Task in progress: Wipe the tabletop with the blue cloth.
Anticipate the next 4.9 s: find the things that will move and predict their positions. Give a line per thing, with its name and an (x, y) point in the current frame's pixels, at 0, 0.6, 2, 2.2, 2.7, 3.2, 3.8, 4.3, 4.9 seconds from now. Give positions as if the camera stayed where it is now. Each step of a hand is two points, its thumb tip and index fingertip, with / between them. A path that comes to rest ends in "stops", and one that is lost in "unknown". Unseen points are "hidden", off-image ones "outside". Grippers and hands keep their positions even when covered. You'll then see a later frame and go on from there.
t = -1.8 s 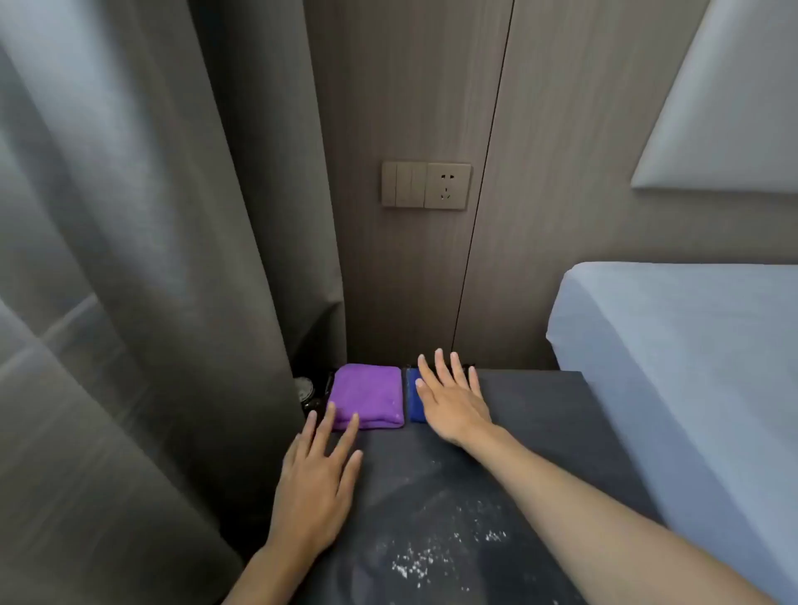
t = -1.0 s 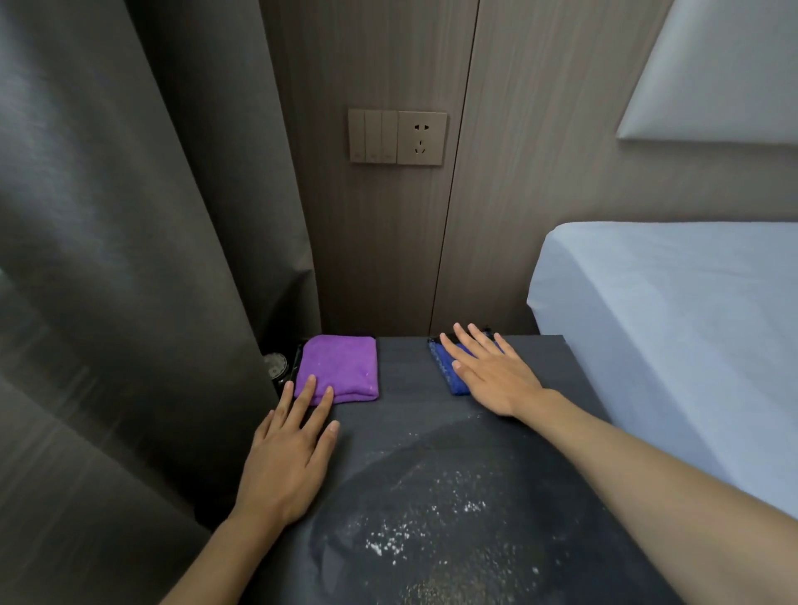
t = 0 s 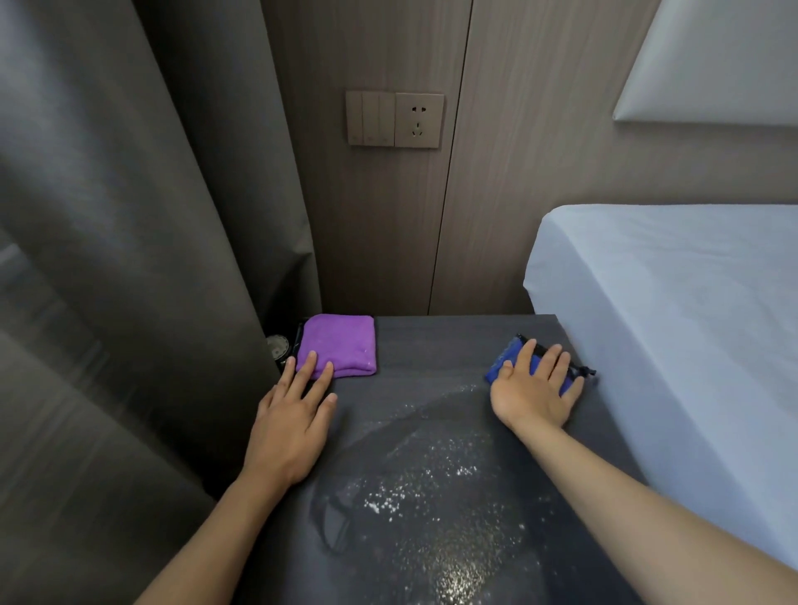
blue cloth with dark gray reverse: (534, 371) (425, 398) (340, 455) (347, 457) (387, 457) (419, 454) (508, 432) (569, 418) (591, 472)
left hand: (330, 393)/(329, 358) (329, 393)/(329, 359) (319, 392)/(331, 364) (317, 397)/(328, 365) (321, 398)/(327, 365) (329, 402)/(327, 367) (333, 404)/(326, 369) stops
right hand: (511, 364)/(535, 342) (396, 392)/(432, 365) (321, 471)/(297, 443) (339, 473)/(304, 446) (385, 474)/(346, 451) (419, 468)/(379, 444) (508, 442)/(470, 411) (558, 417)/(542, 377) (566, 456)/(601, 433)

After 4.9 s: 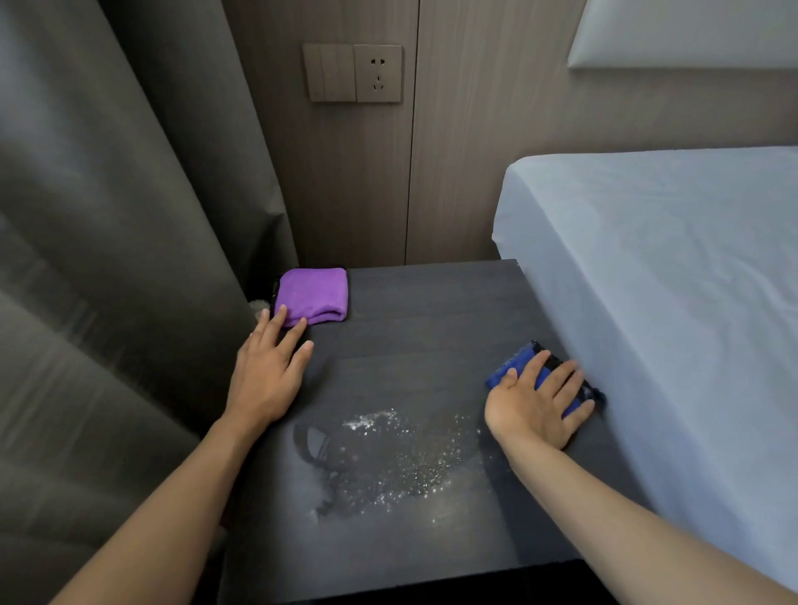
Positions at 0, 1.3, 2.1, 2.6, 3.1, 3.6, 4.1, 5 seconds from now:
blue cloth with dark gray reverse: (540, 385) (440, 419) (304, 423) (277, 473) (305, 502) (376, 501) (459, 488) (571, 453)
left hand: (306, 341)/(300, 319) (304, 356)/(301, 325) (303, 354)/(301, 324) (317, 362)/(303, 325) stops
right hand: (518, 373)/(550, 353) (411, 403)/(456, 383) (269, 416)/(304, 387) (241, 480)/(234, 441) (300, 520)/(259, 496) (376, 520)/(333, 505) (460, 506)/(416, 488) (562, 456)/(537, 416)

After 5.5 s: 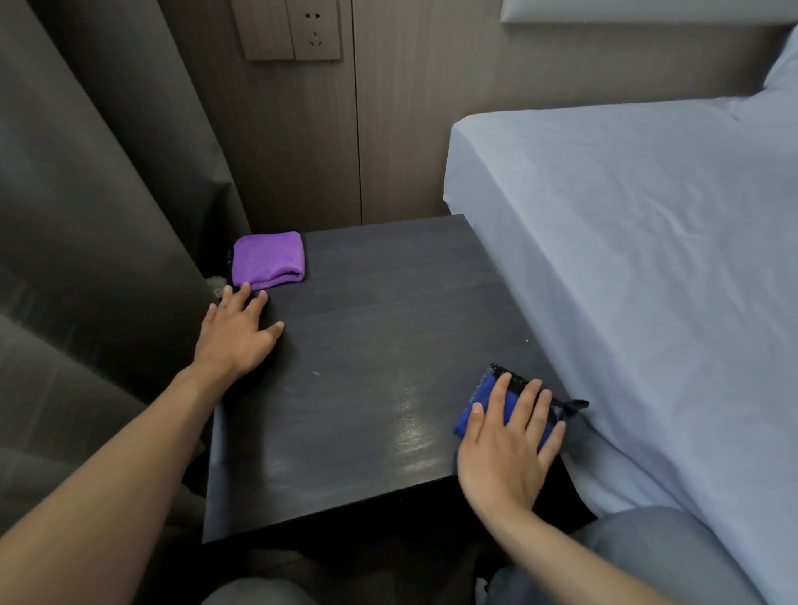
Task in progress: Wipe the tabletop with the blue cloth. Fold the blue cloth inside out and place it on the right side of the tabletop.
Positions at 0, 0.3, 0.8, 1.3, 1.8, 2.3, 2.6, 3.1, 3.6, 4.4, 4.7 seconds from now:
blue cloth with dark gray reverse: (510, 413) (437, 433) (360, 448) (270, 466) (255, 450) (253, 436) (267, 420) (382, 399) (548, 416) (440, 199) (404, 103)
left hand: (279, 321)/(261, 289) (280, 322)/(261, 289) (280, 321)/(261, 288) (272, 313)/(261, 288) (268, 315)/(260, 288) (269, 314)/(260, 288) (269, 315)/(261, 289) (262, 318)/(262, 316) (316, 301)/(308, 307) (434, 188)/(444, 139) (369, 91)/(368, 79)
right hand: (481, 410)/(505, 389) (402, 434)/(439, 409) unknown

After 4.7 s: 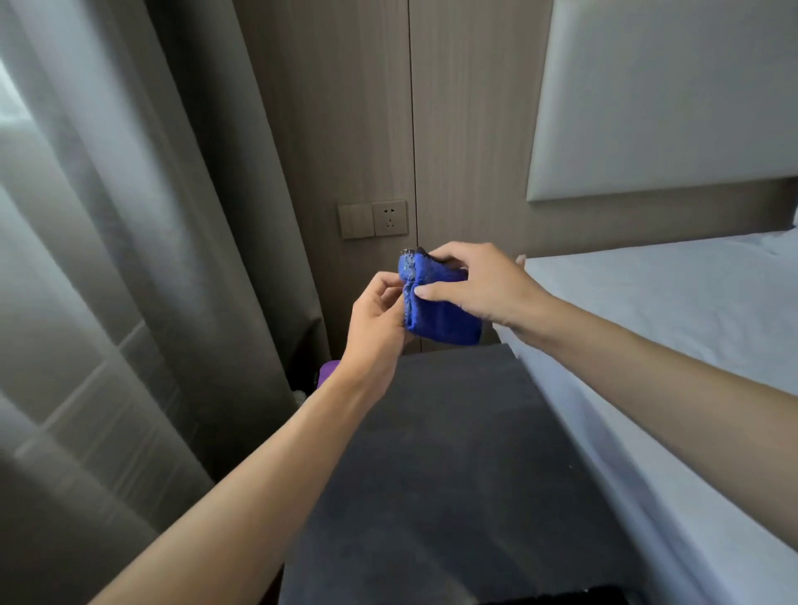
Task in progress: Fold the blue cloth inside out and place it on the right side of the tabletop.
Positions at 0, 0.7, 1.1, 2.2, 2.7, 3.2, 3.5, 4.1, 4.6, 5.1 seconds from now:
blue cloth with dark gray reverse: (440, 299) (428, 246) (379, 268) (438, 256) (482, 250) (418, 287) (414, 283) (438, 232) (415, 208) (469, 237)
left hand: (419, 292)/(419, 286) (372, 276)/(386, 259) (332, 250)/(361, 239) (344, 270)/(359, 257) (452, 235)/(439, 210) (380, 200)/(414, 209) (378, 196)/(404, 224) (351, 218)/(347, 197) (326, 173)/(314, 158) (374, 205)/(411, 203)
right hand: (412, 283)/(418, 268) (435, 187)/(434, 174) (399, 306)/(431, 308) (464, 133)/(472, 138) (457, 101)/(438, 117) (460, 195)/(436, 272) (467, 214)/(456, 209) (500, 138)/(493, 116) (513, 142)/(515, 142) (470, 24)/(479, 54)

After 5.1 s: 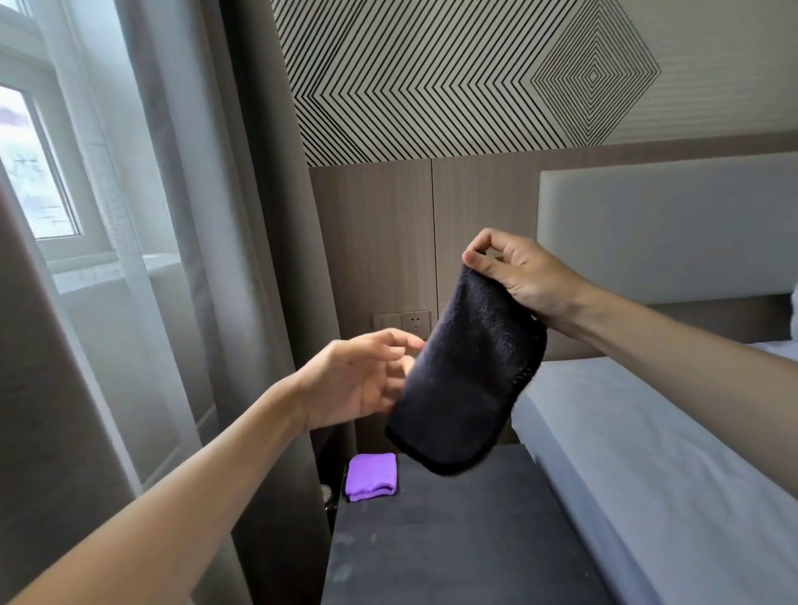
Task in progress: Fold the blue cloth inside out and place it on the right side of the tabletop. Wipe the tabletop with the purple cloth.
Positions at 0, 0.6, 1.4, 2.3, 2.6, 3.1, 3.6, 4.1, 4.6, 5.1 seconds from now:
blue cloth with dark gray reverse: (468, 371) (453, 368) (447, 333) (497, 405) (504, 436) (498, 398) (504, 460) (498, 460) (504, 465) (504, 465)
left hand: (410, 359)/(430, 351) (456, 338)/(464, 329) (410, 337)/(432, 312) (468, 376)/(474, 389) (491, 429)/(488, 426) (481, 398)/(483, 392) (501, 481)/(498, 475) (502, 473)/(496, 442) (375, 475)/(367, 453) (373, 479)/(371, 454)
right hand: (463, 256)/(469, 269) (509, 319)/(486, 377) (469, 320)/(455, 283) (508, 372)/(498, 370) (528, 417)/(511, 416) (516, 399)/(505, 391) (540, 471)/(529, 478) (499, 463)/(495, 440) (495, 460)/(493, 435) (363, 468)/(371, 453)

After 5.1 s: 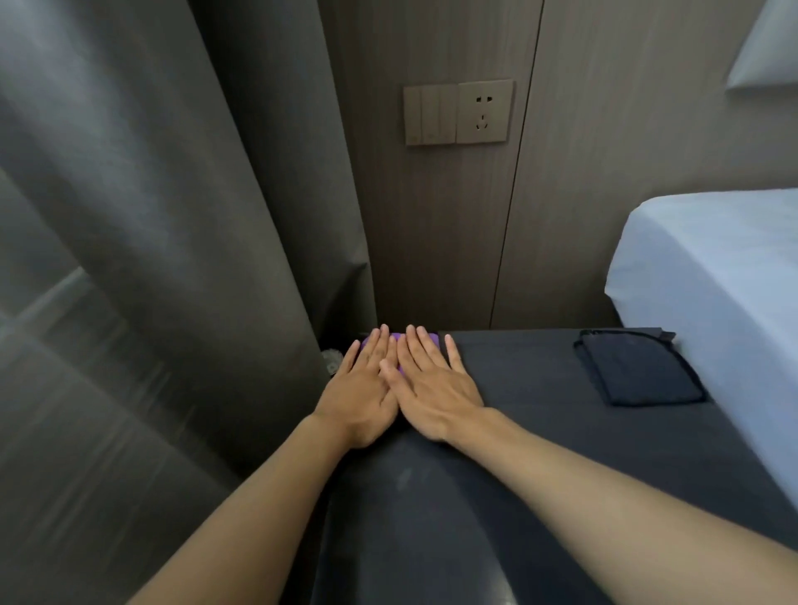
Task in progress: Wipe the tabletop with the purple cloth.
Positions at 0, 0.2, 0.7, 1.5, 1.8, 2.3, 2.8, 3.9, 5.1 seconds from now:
purple cloth: (394, 367) (403, 366) (501, 352) (525, 381) (455, 392) (406, 421) (421, 436) (645, 463) (585, 513)
left hand: (402, 374)/(398, 332) (409, 374)/(403, 331) (501, 358)/(497, 318) (516, 394)/(531, 349) (455, 412)/(456, 357) (421, 441)/(393, 380) (452, 452)/(401, 400) (664, 476)/(609, 414) (570, 532)/(579, 459)
right hand: (385, 362)/(398, 330) (396, 370)/(403, 330) (499, 355)/(499, 318) (490, 372)/(546, 357) (418, 396)/(457, 358) (399, 445)/(398, 386) (436, 459)/(413, 404) (669, 479)/(625, 418) (559, 536)/(596, 463)

